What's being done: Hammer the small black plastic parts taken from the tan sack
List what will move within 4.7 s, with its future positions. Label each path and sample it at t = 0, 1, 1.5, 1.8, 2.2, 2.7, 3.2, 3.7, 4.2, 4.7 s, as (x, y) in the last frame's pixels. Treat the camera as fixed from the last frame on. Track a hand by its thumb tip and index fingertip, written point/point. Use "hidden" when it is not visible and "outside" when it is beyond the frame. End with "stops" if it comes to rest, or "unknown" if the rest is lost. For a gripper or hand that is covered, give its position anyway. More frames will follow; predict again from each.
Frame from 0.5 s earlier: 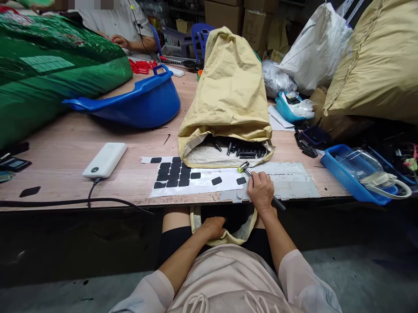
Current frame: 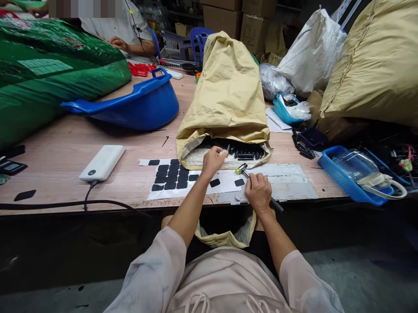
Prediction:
small black plastic part: hidden hidden hidden hidden hidden hidden hidden (227, 151) (226, 165) (226, 178)
left hand: (227, 152)/(224, 153) (231, 181)/(231, 177) (230, 181)/(230, 178) (230, 181)/(230, 178) (229, 182)/(229, 178) (227, 182)/(227, 178) (222, 225)/(227, 222) (228, 155)/(228, 151) (225, 169)/(225, 166) (228, 181)/(227, 178)
right hand: (250, 179)/(248, 177) (249, 177)/(250, 176) (246, 184)/(242, 178) (244, 184)/(240, 178) (247, 178)/(245, 173) (250, 176)/(250, 173) stops

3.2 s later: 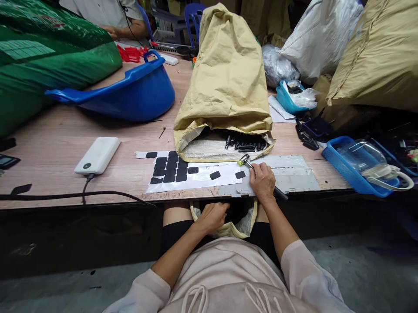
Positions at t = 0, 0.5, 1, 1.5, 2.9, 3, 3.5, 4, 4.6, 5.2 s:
small black plastic part: hidden (228, 142) (227, 156) (227, 171) (228, 172) (228, 171) (231, 175) hidden hidden hidden
left hand: (223, 216)/(229, 213) (229, 146)/(229, 143) (226, 161)/(226, 158) (229, 173)/(228, 170) (226, 175)/(228, 169) (227, 175)/(228, 169) (232, 178)/(232, 175) (218, 214)/(222, 209) (244, 147)/(246, 145) (228, 167)/(229, 166)

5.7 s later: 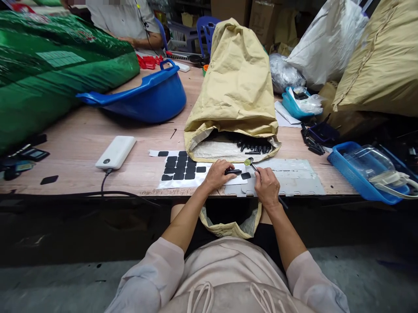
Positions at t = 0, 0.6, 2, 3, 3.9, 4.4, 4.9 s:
small hammer with yellow-green tip: (254, 169) (246, 175) (253, 170) (251, 171) (252, 169) (253, 172) (248, 174)
small black plastic part: (233, 171) (233, 171) (236, 180) hidden hidden hidden hidden
left hand: (235, 175)/(234, 171) (235, 174)/(234, 171) (238, 184)/(237, 181) (250, 149)/(250, 150) (236, 175)/(236, 171) stops
right hand: (257, 172)/(254, 169) (249, 178)/(245, 174) (254, 173)/(254, 170) (253, 174)/(253, 170) (255, 172)/(254, 169) (254, 177)/(250, 169) (250, 178)/(245, 169)

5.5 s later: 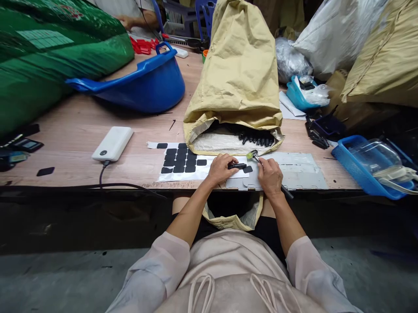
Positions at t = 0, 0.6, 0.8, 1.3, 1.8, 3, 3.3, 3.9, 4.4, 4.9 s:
small hammer with yellow-green tip: (258, 162) (255, 163) (255, 162) (255, 163) (254, 163) (262, 160) (255, 165) (247, 166) (260, 159) (258, 161)
small black plastic part: (237, 166) (240, 171) (250, 211) hidden hidden hidden hidden hidden hidden hidden
small black plastic part: hidden hidden hidden hidden hidden (238, 162) (238, 164) (237, 163) (239, 164) (244, 170)
left hand: (236, 169)/(237, 164) (241, 174)/(241, 171) (248, 211)/(251, 207) (229, 229)/(231, 228) (244, 135)/(240, 134) (239, 166)/(239, 161) (238, 167)/(240, 156) (238, 167)/(240, 153) (240, 168)/(240, 160) (248, 174)/(247, 173)
right hand: (260, 163)/(258, 159) (257, 165)/(256, 161) (257, 165)/(256, 162) (257, 165)/(256, 161) (256, 166)/(256, 162) (263, 162)/(261, 159) (258, 168)/(253, 164) (249, 169)/(245, 164) (261, 161)/(260, 157) (259, 163)/(259, 161)

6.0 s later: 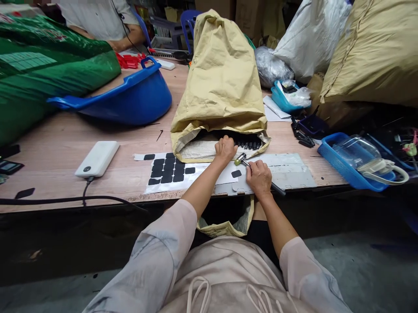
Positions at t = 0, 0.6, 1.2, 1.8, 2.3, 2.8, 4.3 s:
small hammer with yellow-green tip: (247, 164) (247, 164) (244, 170) (236, 173) (251, 163) stops
small black plastic part: hidden (228, 170) (229, 169) (226, 169) (229, 169) (246, 195) hidden
left hand: (236, 146)/(235, 144) (229, 173)/(228, 170) (229, 171)/(229, 170) (230, 172)/(228, 170) (229, 173)/(230, 167) (241, 198)/(244, 194) (225, 156)/(221, 155)
right hand: (248, 167)/(248, 165) (249, 167)/(248, 164) (245, 174)/(241, 166) (238, 175)/(234, 169) (253, 166)/(252, 162) stops

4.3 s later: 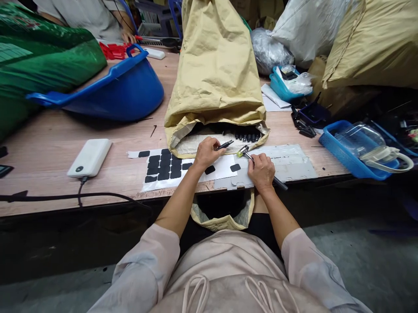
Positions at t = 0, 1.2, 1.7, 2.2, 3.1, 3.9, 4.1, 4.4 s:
small hammer with yellow-green tip: (249, 157) (240, 164) (250, 155) stops
small black plastic part: (224, 145) (227, 162) (229, 163) (230, 165) hidden hidden hidden hidden
small black plastic part: hidden hidden hidden hidden hidden (222, 150) (226, 164) (226, 165)
left hand: (224, 150)/(220, 149) (228, 165)/(226, 163) (227, 167)/(227, 163) (229, 168)/(228, 165) (237, 161)/(233, 167) (222, 155)/(221, 153) (226, 169)/(226, 165) (229, 169)/(227, 165)
right hand: (251, 161)/(251, 158) (241, 167)/(236, 161) (252, 158)/(250, 152) (255, 159)/(254, 154) stops

